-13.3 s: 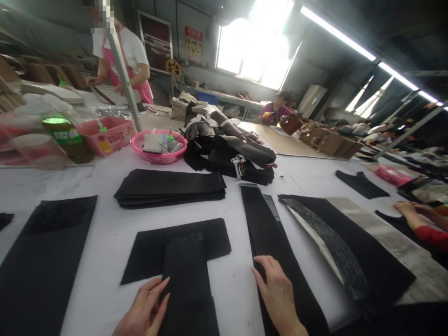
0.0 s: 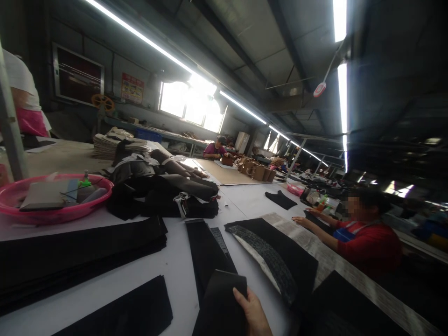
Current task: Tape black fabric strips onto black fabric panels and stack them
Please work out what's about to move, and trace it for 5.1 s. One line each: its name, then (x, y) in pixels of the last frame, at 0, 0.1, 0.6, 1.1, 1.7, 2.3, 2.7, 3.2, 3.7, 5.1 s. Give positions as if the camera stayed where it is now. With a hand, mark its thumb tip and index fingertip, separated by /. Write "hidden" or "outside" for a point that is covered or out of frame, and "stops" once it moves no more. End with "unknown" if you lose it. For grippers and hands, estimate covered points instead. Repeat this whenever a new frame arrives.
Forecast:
black fabric strip with folded taped end: (221, 310) (219, 312) outside outside outside outside outside outside outside outside
right hand: (238, 289)/(233, 284) (236, 281)/(232, 276) (190, 290)/(195, 286) outside (121, 334)/outside (122, 330)/outside (123, 329)/outside (123, 329)/outside stops

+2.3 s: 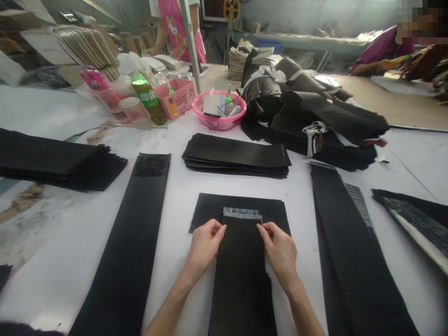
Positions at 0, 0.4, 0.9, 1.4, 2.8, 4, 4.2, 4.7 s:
left hand: (226, 225)/(222, 236) (225, 224)/(221, 236) (226, 222)/(221, 235) (226, 223)/(221, 235) (225, 222)/(221, 234) (223, 223)/(220, 233) (223, 224)/(220, 233) (229, 228)/(236, 219)

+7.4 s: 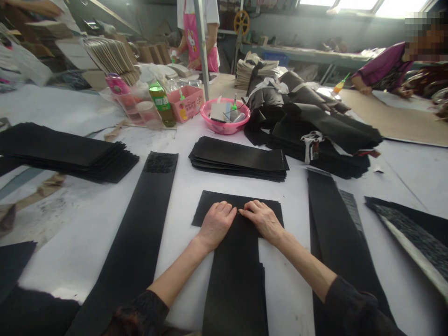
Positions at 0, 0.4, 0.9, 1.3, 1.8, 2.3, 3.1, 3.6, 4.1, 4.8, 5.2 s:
black fabric strip with folded taped end: (234, 276) (234, 276) (234, 274) (235, 274) (233, 274) (234, 275) (235, 275) (236, 273) (235, 272) (237, 278) (236, 286)
left hand: (232, 215)/(236, 209) (233, 215)/(236, 212) (233, 215)/(237, 211) (231, 215)/(235, 210) (223, 216)/(229, 209) (222, 215)/(227, 213) (230, 218)/(237, 210) (222, 216)/(227, 211) (220, 216)/(226, 212) (234, 217)/(233, 220) (236, 224)/(235, 228)
right hand: (246, 215)/(240, 212) (246, 214)/(241, 211) (247, 214)/(242, 212) (250, 215)/(246, 213) (256, 216)/(250, 214) (264, 218)/(255, 215) (251, 218)/(243, 212) (265, 223)/(256, 216) (248, 214)/(247, 211) (247, 219)/(242, 219) (253, 225)/(247, 226)

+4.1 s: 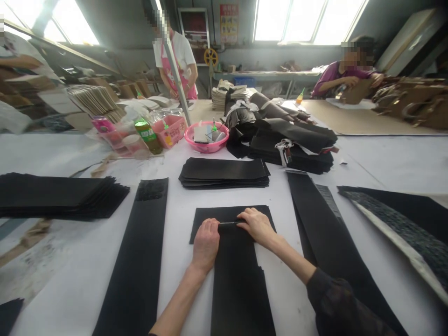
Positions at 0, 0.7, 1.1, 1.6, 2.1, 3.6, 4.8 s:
black fabric strip with folded taped end: (238, 282) (239, 286) (239, 293) (237, 287) (247, 269) (254, 201) (231, 171)
left hand: (215, 229)/(220, 224) (227, 227)/(226, 229) (228, 232)/(228, 236) (229, 232)/(229, 237) (215, 233)/(216, 238) (189, 237)/(190, 231) (162, 211)/(166, 205)
right hand: (240, 222)/(238, 219) (239, 226)/(234, 227) (244, 230)/(239, 232) (247, 228)/(241, 225) (253, 227)/(245, 232) (330, 177)/(325, 173) (273, 164)/(275, 165)

